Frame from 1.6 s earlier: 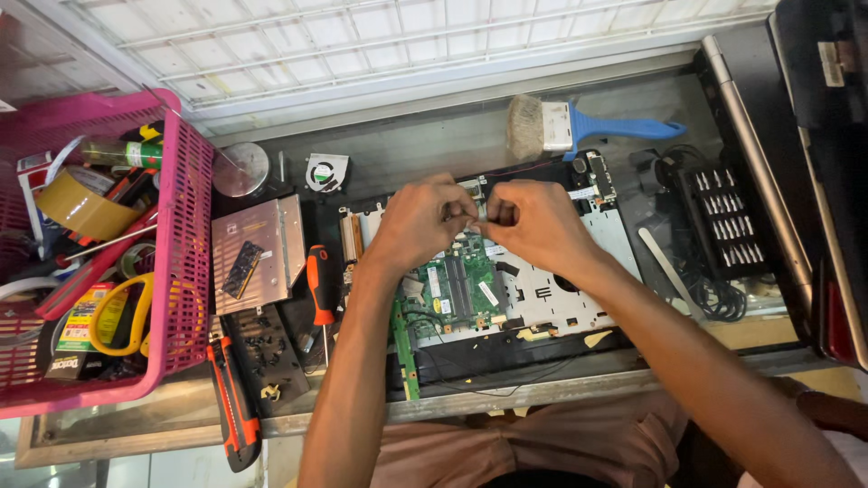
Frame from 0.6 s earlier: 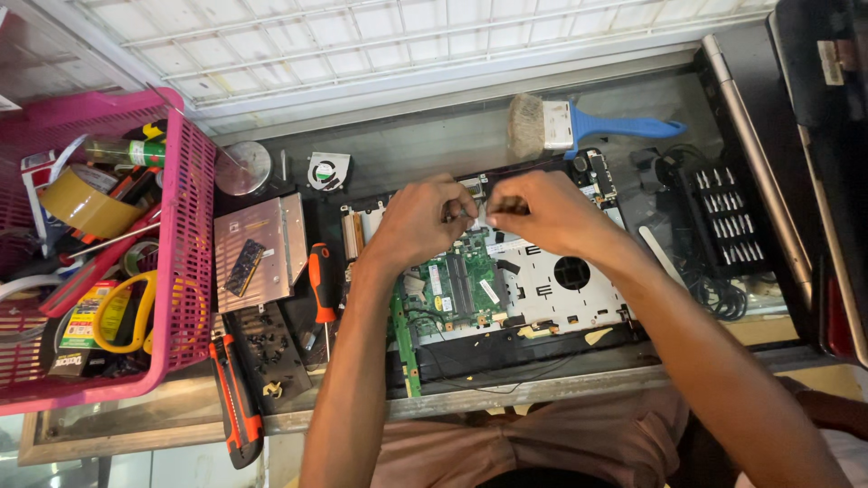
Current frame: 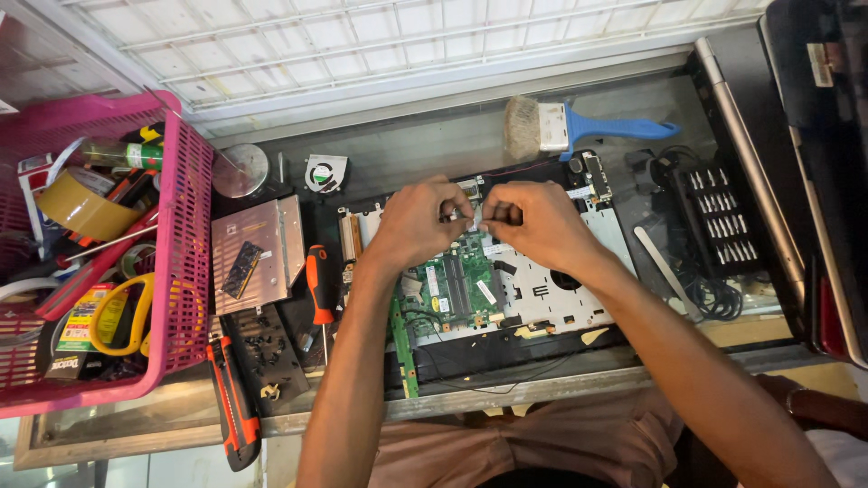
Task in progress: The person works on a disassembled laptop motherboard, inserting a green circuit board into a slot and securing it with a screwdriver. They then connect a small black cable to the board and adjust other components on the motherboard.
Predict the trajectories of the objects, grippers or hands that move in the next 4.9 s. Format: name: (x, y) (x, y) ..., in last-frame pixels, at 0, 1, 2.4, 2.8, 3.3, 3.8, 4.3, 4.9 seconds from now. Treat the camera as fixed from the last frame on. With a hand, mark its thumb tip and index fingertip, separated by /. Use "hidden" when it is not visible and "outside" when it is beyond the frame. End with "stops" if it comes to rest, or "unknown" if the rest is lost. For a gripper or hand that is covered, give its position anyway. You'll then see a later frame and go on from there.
left hand: (466, 229)/(467, 217) (466, 228)/(474, 221) (464, 224)/(476, 220) (466, 229)/(478, 224) (463, 228)/(476, 225) (469, 236)/(476, 235) (462, 239)/(465, 233) (467, 238)/(466, 232)
right hand: (488, 223)/(482, 216) (485, 226)/(490, 220) (490, 223)/(489, 224) (493, 222)/(485, 223) (489, 229)/(484, 230) (486, 239)/(495, 233) stops

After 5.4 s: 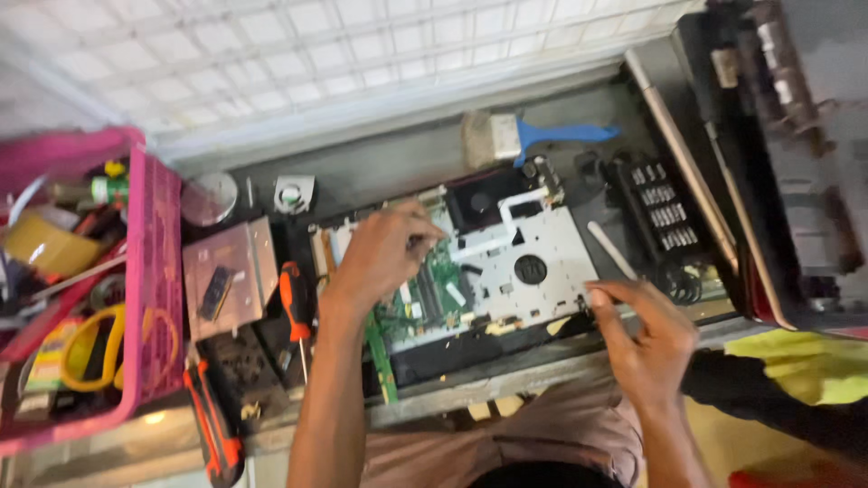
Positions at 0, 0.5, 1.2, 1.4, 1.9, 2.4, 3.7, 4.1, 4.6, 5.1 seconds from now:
narrow green circuit board: (378, 352) (378, 352) (397, 355) (402, 356) (478, 359) (513, 406) (523, 361) (527, 329) (537, 309) (494, 273)
left hand: (425, 242)/(447, 241) (354, 319)/(356, 316) (353, 351)/(356, 349) (388, 370)/(394, 358) (467, 380)/(467, 368) (491, 383)/(501, 372) (475, 403)/(480, 380) (485, 379)/(475, 360) (550, 382)/(526, 355) (506, 351)/(505, 337)
right hand: (596, 293)/(592, 285) (599, 303)/(594, 300) (606, 307)/(598, 302) (601, 308)/(594, 303) (540, 376)/(530, 352) (515, 404)/(511, 411) (557, 355)/(553, 329) (556, 318)/(551, 283) (546, 276)/(536, 261) (485, 239)/(474, 229)

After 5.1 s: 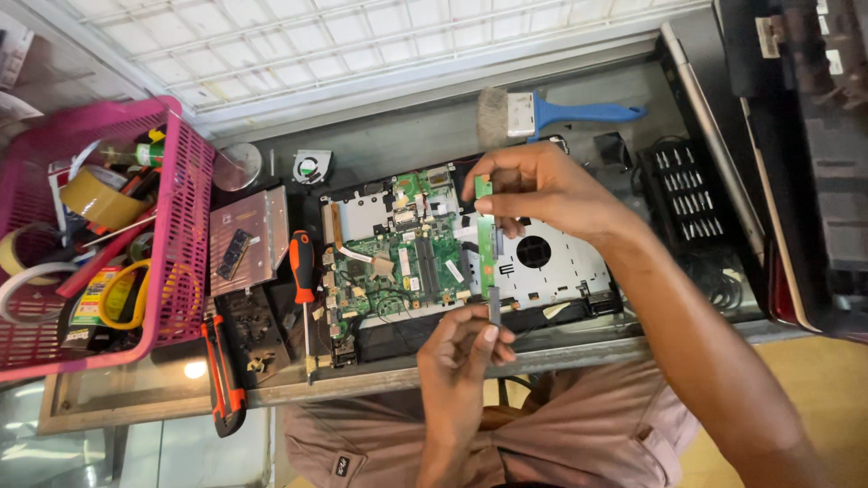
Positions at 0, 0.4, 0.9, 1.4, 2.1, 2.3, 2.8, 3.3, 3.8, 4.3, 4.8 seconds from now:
narrow green circuit board: (486, 248) (495, 245) (499, 243) (420, 254) (481, 244) (482, 245) (477, 241) (452, 257) (492, 208) (473, 218) (466, 223)
left hand: (492, 327)/(495, 315) (481, 320)/(499, 310) (491, 320)/(503, 314) (411, 321)/(425, 320) (473, 312)/(485, 321) (469, 309)/(490, 325) (476, 314)/(484, 320) (428, 272)/(431, 265) (437, 230)/(442, 221) (440, 235)/(452, 228) (444, 238)/(454, 234)
right hand: (473, 210)/(464, 200) (484, 199)/(497, 198) (485, 200)/(501, 195) (499, 170)/(481, 165) (482, 186)/(466, 182) (486, 179)/(470, 186) (486, 186)/(470, 183) (485, 268)/(477, 258) (499, 215)/(488, 215) (479, 228)/(479, 219) (471, 228)/(471, 223)

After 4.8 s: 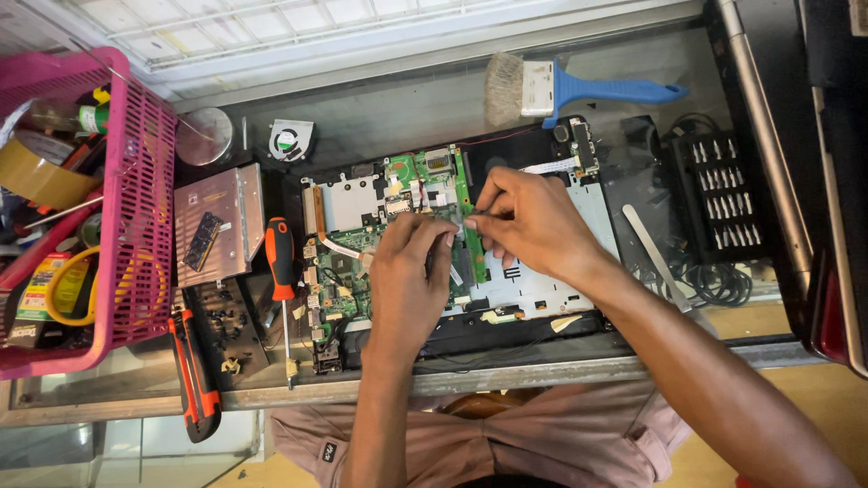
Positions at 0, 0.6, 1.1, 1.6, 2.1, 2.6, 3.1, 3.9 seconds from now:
left hand: (445, 235)/(456, 230) (436, 233)/(449, 229) (413, 255)/(431, 232) (439, 274)/(450, 263) (447, 278)/(458, 269) stops
right hand: (476, 223)/(476, 217) (491, 217)/(483, 216) (493, 256)/(480, 216) (495, 246)/(477, 206) (487, 248)/(474, 200) (481, 205)/(485, 212) (480, 206)/(482, 208) (494, 242)/(499, 228)

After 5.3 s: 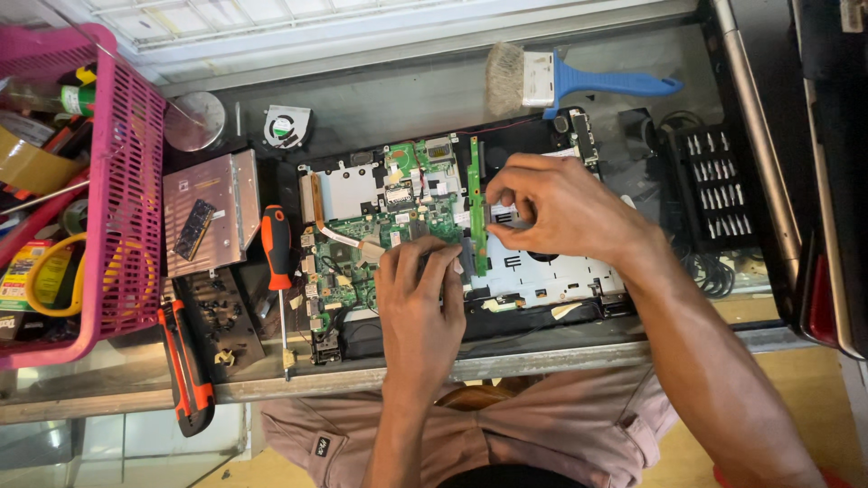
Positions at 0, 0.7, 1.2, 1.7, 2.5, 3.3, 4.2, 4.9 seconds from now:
left hand: (446, 265)/(460, 254) (447, 264)/(460, 253) (481, 282)/(466, 228) (484, 274)/(465, 219) (482, 273)/(465, 226) (477, 276)/(474, 231) (473, 275)/(476, 217) (480, 278)/(473, 222)
right hand: (497, 228)/(499, 207) (494, 219)/(494, 200) (491, 225)/(496, 205) (492, 224)/(507, 208) (496, 216)/(486, 195) (491, 236)/(491, 207) (482, 238)/(480, 201) (485, 188)/(460, 169)

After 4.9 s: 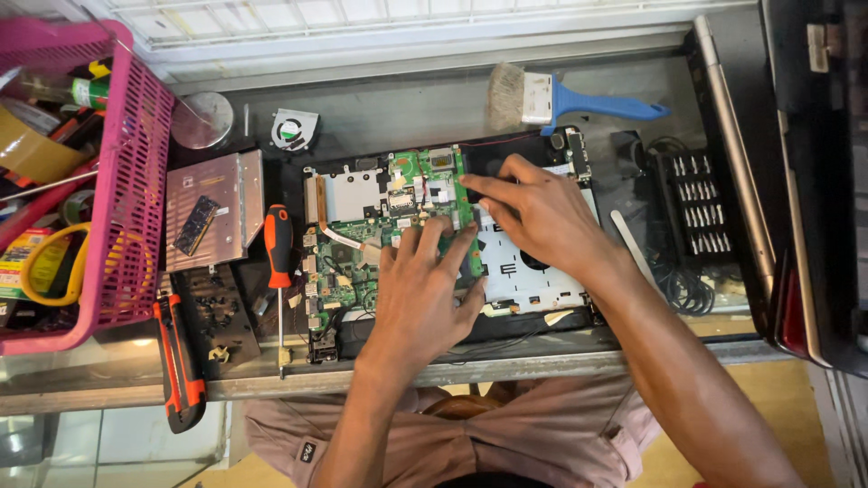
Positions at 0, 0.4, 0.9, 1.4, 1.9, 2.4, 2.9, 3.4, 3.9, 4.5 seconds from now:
orange and black screwdriver: (278, 259) (278, 259) (278, 259) (278, 259) (282, 258) (344, 232) (530, 216) (535, 196) (565, 170) (576, 142)
left hand: (478, 284)/(473, 229) (491, 275)/(473, 217) (345, 332)/(346, 303) (299, 360)/(276, 350) (283, 352)/(281, 357) (315, 368)/(305, 358) (459, 321)/(465, 326) (461, 303)/(453, 290) (470, 255)/(468, 243) (392, 187)/(391, 177)
right hand: (486, 198)/(462, 179) (495, 197)/(477, 177) (564, 157)/(550, 152) (538, 170)/(528, 163) (522, 181)/(507, 176) (508, 221)/(481, 134) (527, 179)/(515, 154) (541, 150)/(545, 149) (584, 122)/(586, 120) (606, 143)/(625, 112)

